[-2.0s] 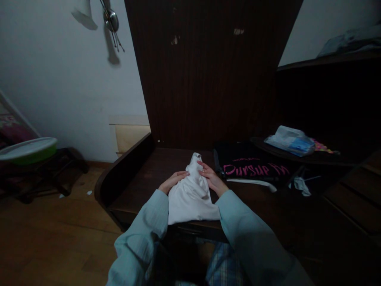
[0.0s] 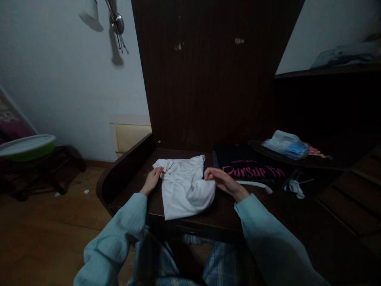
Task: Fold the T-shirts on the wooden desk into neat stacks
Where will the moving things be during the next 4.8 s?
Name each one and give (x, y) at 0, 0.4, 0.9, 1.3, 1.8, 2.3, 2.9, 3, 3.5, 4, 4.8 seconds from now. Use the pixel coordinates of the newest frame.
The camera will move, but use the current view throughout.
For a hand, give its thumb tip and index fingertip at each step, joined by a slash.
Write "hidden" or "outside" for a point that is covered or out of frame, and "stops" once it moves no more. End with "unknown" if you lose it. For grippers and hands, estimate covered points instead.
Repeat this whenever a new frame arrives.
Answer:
white T-shirt: (185, 187) (187, 200) (183, 197) (183, 198) (184, 198) (183, 196) (183, 199) (183, 200) (183, 199) (184, 199) (208, 184)
left hand: (161, 168)/(165, 171) (168, 181)/(170, 178) (144, 172)/(146, 169) (171, 180)/(171, 174) (159, 176)/(159, 173) (143, 166)/(144, 164) (161, 171)/(160, 165) (162, 172)/(161, 168) (168, 178)/(168, 170) (160, 168)/(159, 166) (202, 215)/(207, 203)
right hand: (207, 170)/(203, 174) (192, 180)/(192, 178) (215, 166)/(214, 164) (190, 186)/(188, 176) (195, 178)/(194, 177) (217, 153)/(212, 152) (195, 167)/(191, 166) (195, 169)/(192, 165) (198, 169)/(197, 168) (200, 172)/(196, 169) (221, 136)/(222, 137)

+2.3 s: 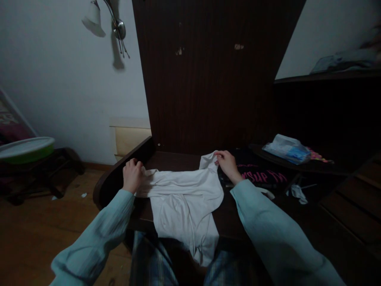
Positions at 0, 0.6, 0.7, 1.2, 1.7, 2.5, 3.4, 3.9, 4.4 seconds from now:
white T-shirt: (184, 202) (184, 205) (184, 206) (184, 205) (186, 206) (211, 190) (188, 199) (162, 150) (165, 154)
left hand: (143, 170)/(145, 168) (161, 176)/(161, 169) (162, 177)/(162, 172) (169, 182)/(168, 174) (161, 173)/(160, 170) (204, 223)/(210, 209) (164, 195)/(165, 191) (144, 150)/(138, 141) (168, 174)/(166, 168)
right hand: (218, 157)/(213, 156) (197, 172)/(192, 171) (197, 173)/(193, 169) (199, 174)/(198, 173) (202, 176)/(198, 174) (223, 140)/(224, 141) (206, 172)/(203, 169) (191, 160)/(191, 160) (232, 164)/(234, 162)

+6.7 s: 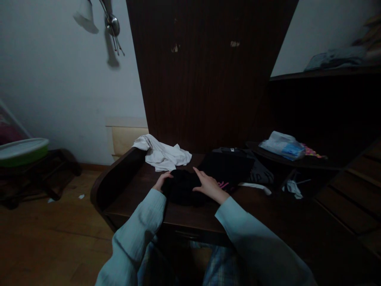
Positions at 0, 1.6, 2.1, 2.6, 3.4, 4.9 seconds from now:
black T-shirt with pink lettering: (202, 178) (196, 151) (178, 128) (193, 175) (195, 172) (164, 149)
left hand: (172, 177)/(175, 174) (183, 173)/(180, 155) unknown
right hand: (195, 188)/(194, 169) (200, 125)/(192, 120) (242, 57)/(226, 59) (243, 123)/(247, 123) (259, 126)/(266, 136) unknown

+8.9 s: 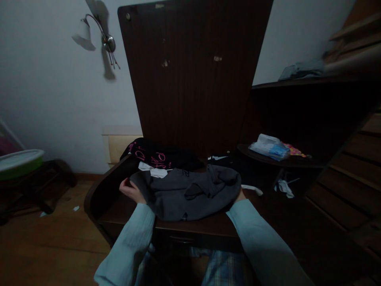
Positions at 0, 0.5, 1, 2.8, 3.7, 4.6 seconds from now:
gray T-shirt: (190, 193) (196, 192) (193, 191) (205, 192) (195, 194) (192, 185)
left hand: (132, 181)/(128, 179) (167, 184)/(166, 183) (144, 178)/(141, 175) (129, 187)/(127, 178) (153, 202)/(157, 190) (136, 176)/(140, 171)

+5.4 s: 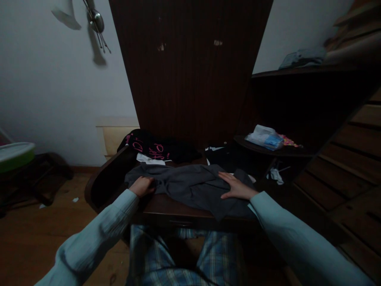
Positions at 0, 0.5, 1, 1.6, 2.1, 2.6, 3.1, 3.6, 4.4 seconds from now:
gray T-shirt: (190, 187) (189, 188) (186, 195) (162, 142) stops
black garment with white trim: (231, 160) (231, 160) (231, 160) (228, 161) (230, 160) (197, 167) (190, 173) (190, 176) (197, 179)
left hand: (154, 188)/(154, 186) (137, 200)/(144, 189) (112, 203)/(118, 197) (158, 167)/(157, 156) (165, 169)/(166, 162) (169, 167)/(173, 169) (157, 165)/(158, 163) (176, 173)/(176, 168) (157, 166)/(159, 162)
right hand: (222, 196)/(217, 177) (223, 188)/(221, 184) (224, 178)/(226, 174) (213, 163)/(220, 156) (243, 159)/(240, 157) (207, 166)/(202, 168) (218, 160)/(212, 159) (217, 160)/(217, 157) (236, 162)/(238, 160)

